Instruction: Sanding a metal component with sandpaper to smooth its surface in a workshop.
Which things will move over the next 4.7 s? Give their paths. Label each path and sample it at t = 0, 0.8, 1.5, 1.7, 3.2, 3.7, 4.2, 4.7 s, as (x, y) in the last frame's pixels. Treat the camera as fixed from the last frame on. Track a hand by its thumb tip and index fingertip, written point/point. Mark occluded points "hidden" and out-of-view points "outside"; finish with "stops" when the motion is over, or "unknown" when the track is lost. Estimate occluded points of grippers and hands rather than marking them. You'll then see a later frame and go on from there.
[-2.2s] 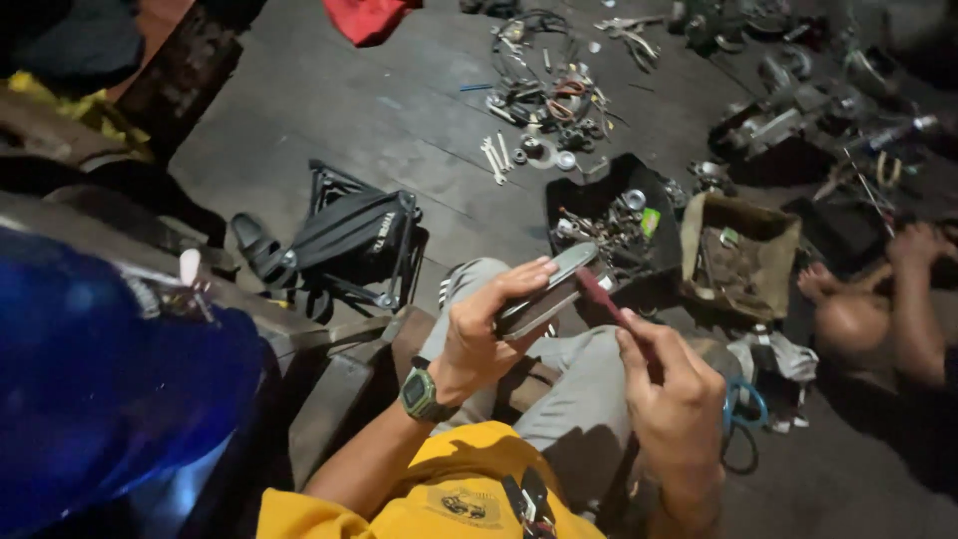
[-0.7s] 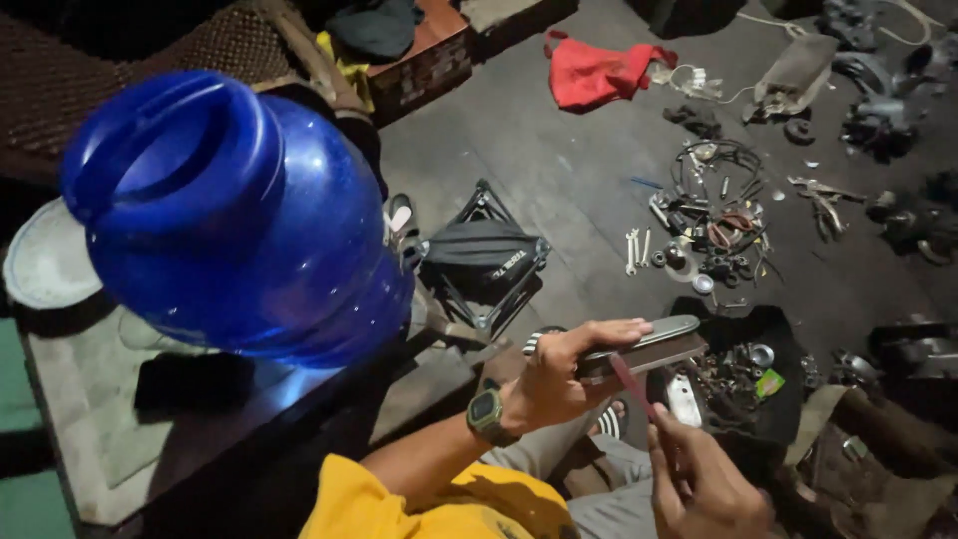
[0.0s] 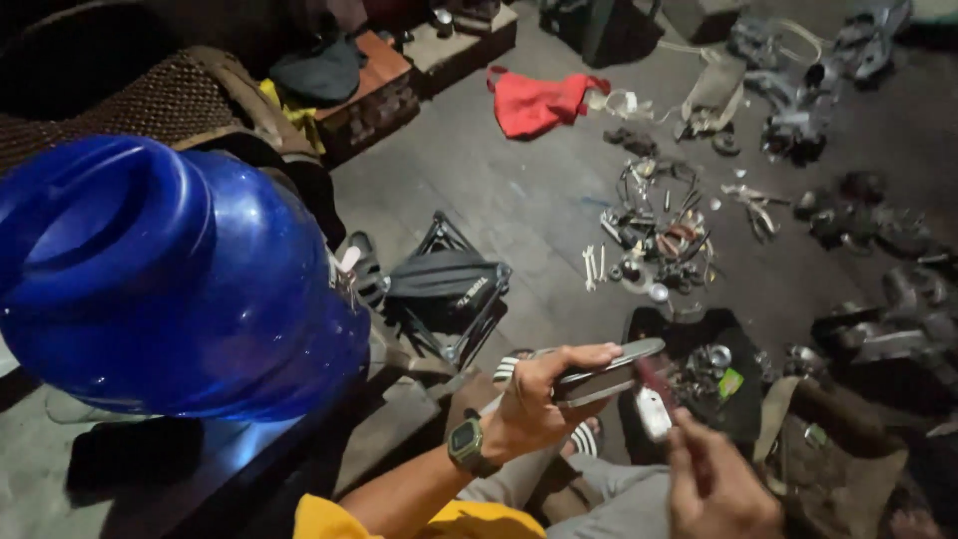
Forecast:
flat gray metal component: (608, 373) (620, 377) (629, 383) (628, 381) (626, 376) stops
dark red toothbrush: (671, 406) (683, 412) (668, 422) (639, 428) (688, 412) (656, 419) (644, 424) (702, 405)
left hand: (609, 402)/(608, 355) (619, 409)/(619, 367) (626, 413)/(626, 369) (622, 415)/(625, 369) (624, 405)/(624, 363) (625, 407)/(625, 361) (621, 400)/(619, 359) (617, 404)/(618, 361)
right hand: (669, 454)/(672, 434) (682, 459)/(680, 441) (684, 458)/(689, 439) (662, 461)/(664, 446) (689, 444)/(696, 425) (674, 448)/(678, 431) (658, 451)/(659, 431) (695, 441)/(699, 422)

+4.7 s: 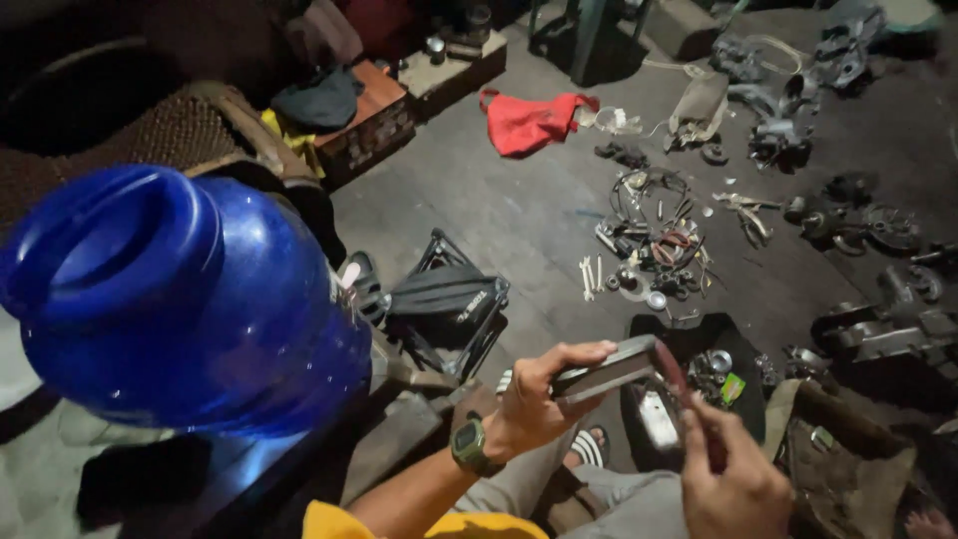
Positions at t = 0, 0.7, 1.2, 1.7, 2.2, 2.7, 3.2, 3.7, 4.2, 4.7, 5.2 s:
dark red toothbrush: (687, 397) (630, 423) (685, 407) (669, 417) (626, 439) (632, 440) (666, 425) (675, 421) (620, 435) (669, 431) (679, 419)
left hand: (603, 400)/(600, 358) (606, 403)/(602, 359) (610, 401)/(607, 361) (608, 406)/(607, 365) (606, 417)/(608, 374) (610, 416)/(609, 373) (611, 410)/(609, 371) (618, 413)/(613, 370) (617, 416)/(613, 371) (622, 403)/(617, 370) (625, 406)/(619, 371)
right hand: (683, 432)/(686, 413) (649, 448)/(649, 426) (673, 446)/(680, 434) (670, 445)/(677, 424) (641, 462)/(648, 439) (642, 458)/(652, 440) (656, 453)/(664, 430) (674, 452)/(681, 428) (636, 456)/(644, 438) (662, 444)/(663, 442) (679, 440)/(683, 433)

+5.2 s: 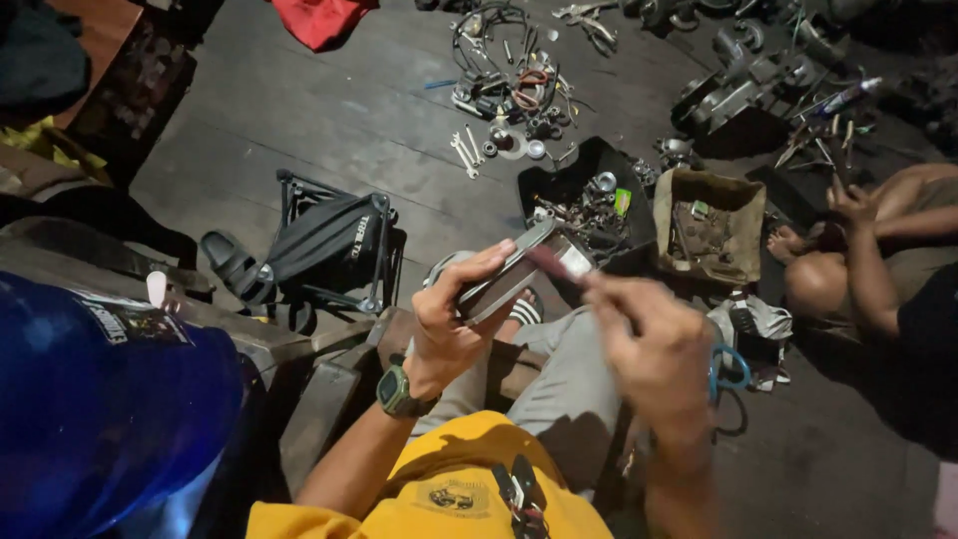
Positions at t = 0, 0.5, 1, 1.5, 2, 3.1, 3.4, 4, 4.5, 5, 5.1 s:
flat gray metal component: (507, 275) (518, 293) (545, 296) (549, 298) (558, 307) (575, 312) (576, 311) (584, 314) (591, 321) (586, 320) (581, 321)
dark red toothbrush: (579, 280) (604, 274) (606, 294) (647, 263) (604, 304) (607, 321) (610, 326) (613, 326) (677, 315) (667, 312) (659, 314)
left hand: (525, 291)/(507, 259) (535, 310)/(520, 276) (556, 310)/(545, 280) (562, 316)/(552, 284) (569, 323)/(560, 295) (580, 327)/(574, 299) (581, 330)/(577, 300) (589, 335)/(584, 305) (590, 349)/(591, 315) (580, 345)/(583, 310) (581, 344)/(581, 309)
right hand: (585, 300)/(586, 293) (623, 249)/(629, 272) (641, 260)/(636, 217) (662, 242)/(655, 202) (629, 261)/(627, 229) (639, 281)/(643, 260) (645, 285)/(650, 270) (647, 289)/(646, 280) (699, 291)/(698, 278) (693, 287)/(700, 271) (677, 287)/(678, 274)

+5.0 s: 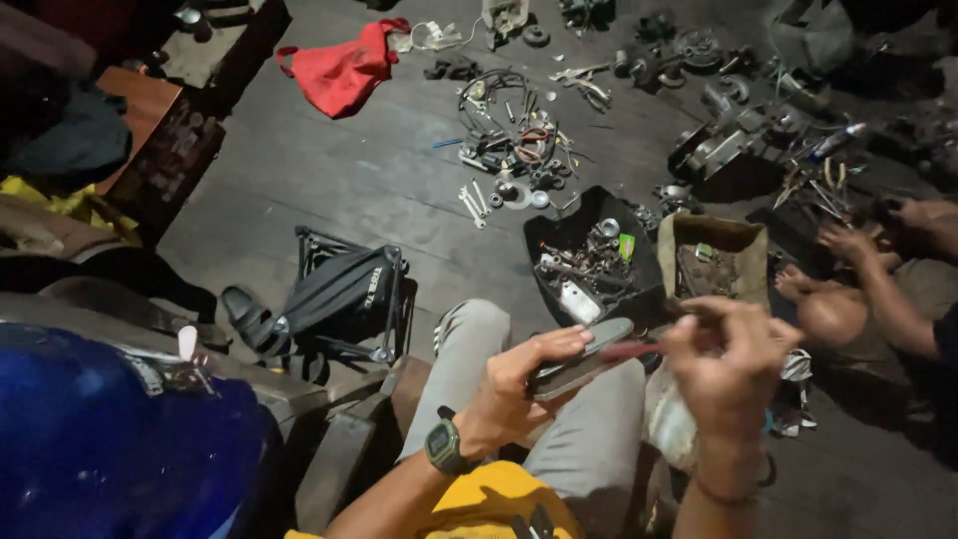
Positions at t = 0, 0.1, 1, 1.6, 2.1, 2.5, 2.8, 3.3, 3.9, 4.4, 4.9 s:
dark red toothbrush: (659, 347) (651, 349) (648, 356) (636, 340) (673, 335) (630, 365) (637, 368) (645, 365) (640, 367) (682, 345) (655, 358)
right hand: (681, 322)/(685, 307) (666, 323)/(666, 310) (667, 335)/(666, 320) (659, 318)/(666, 292) (690, 318)/(700, 294) (666, 334)/(666, 314) (671, 332)/(673, 315) (670, 333)/(673, 316) (675, 333)/(678, 315) (700, 328)/(701, 311) (683, 329)/(684, 317)

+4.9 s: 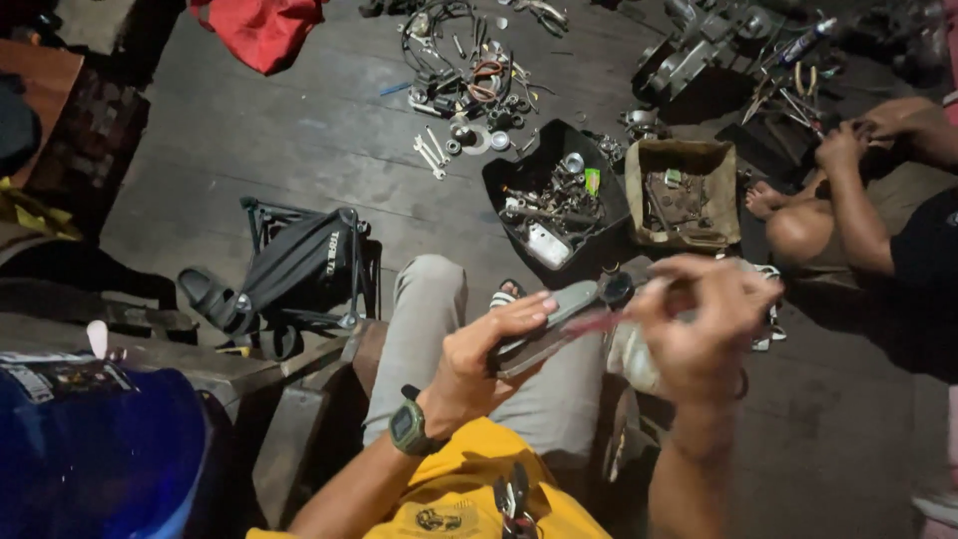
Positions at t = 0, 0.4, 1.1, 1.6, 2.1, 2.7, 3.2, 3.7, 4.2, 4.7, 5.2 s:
dark red toothbrush: (623, 314) (630, 309) (600, 330) (632, 317) (650, 320) (627, 326) (607, 330) (645, 311) (598, 332) (624, 313) (629, 312)
left hand: (553, 343)/(546, 316) (553, 340)/(544, 314) (566, 344)/(557, 316) (569, 346)/(560, 320) (560, 362)/(559, 329) (557, 356)/(554, 324) (559, 354)/(556, 322) (559, 341)/(551, 317) stops
right hand: (651, 281)/(651, 269) (647, 279)/(647, 268) (639, 293)/(636, 280) (652, 286)/(651, 273) (673, 290)/(678, 274) (654, 290)/(655, 276) (632, 298)/(633, 289) (659, 284)/(659, 273) (626, 293)/(623, 284) (643, 282)/(641, 274) (656, 281)/(654, 269)

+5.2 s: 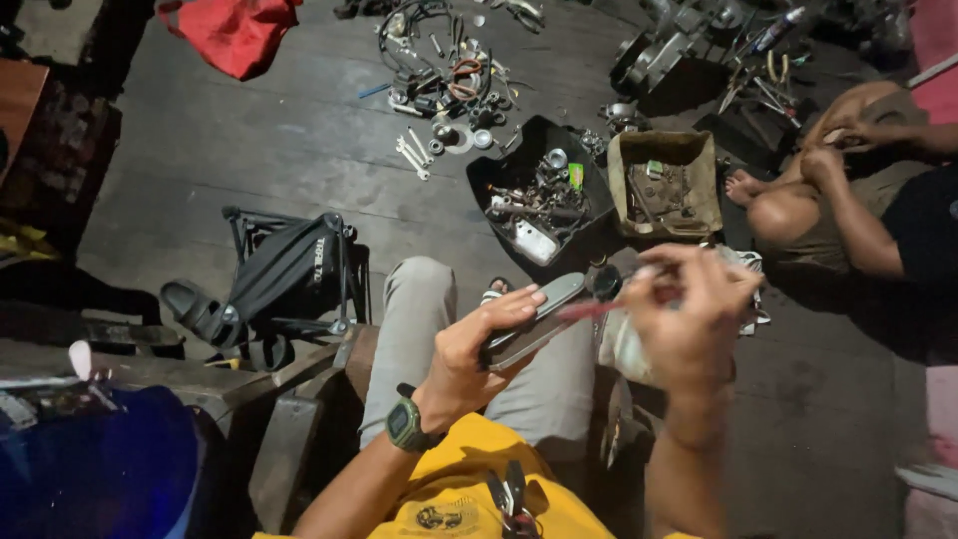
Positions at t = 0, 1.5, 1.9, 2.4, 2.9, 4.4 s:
flat gray metal component: (534, 322) (497, 278) (495, 274) (488, 277) (493, 279) (501, 281)
dark red toothbrush: (617, 305) (555, 306) (552, 298) (571, 287) (567, 293) (541, 317)
left hand: (547, 337)/(538, 311) (504, 305)/(483, 271) stops
right hand: (642, 272)/(640, 261) (573, 331)/(577, 305) (566, 345)/(567, 325) (575, 333)/(580, 312) (577, 332)/(579, 312) (566, 355)/(570, 335)

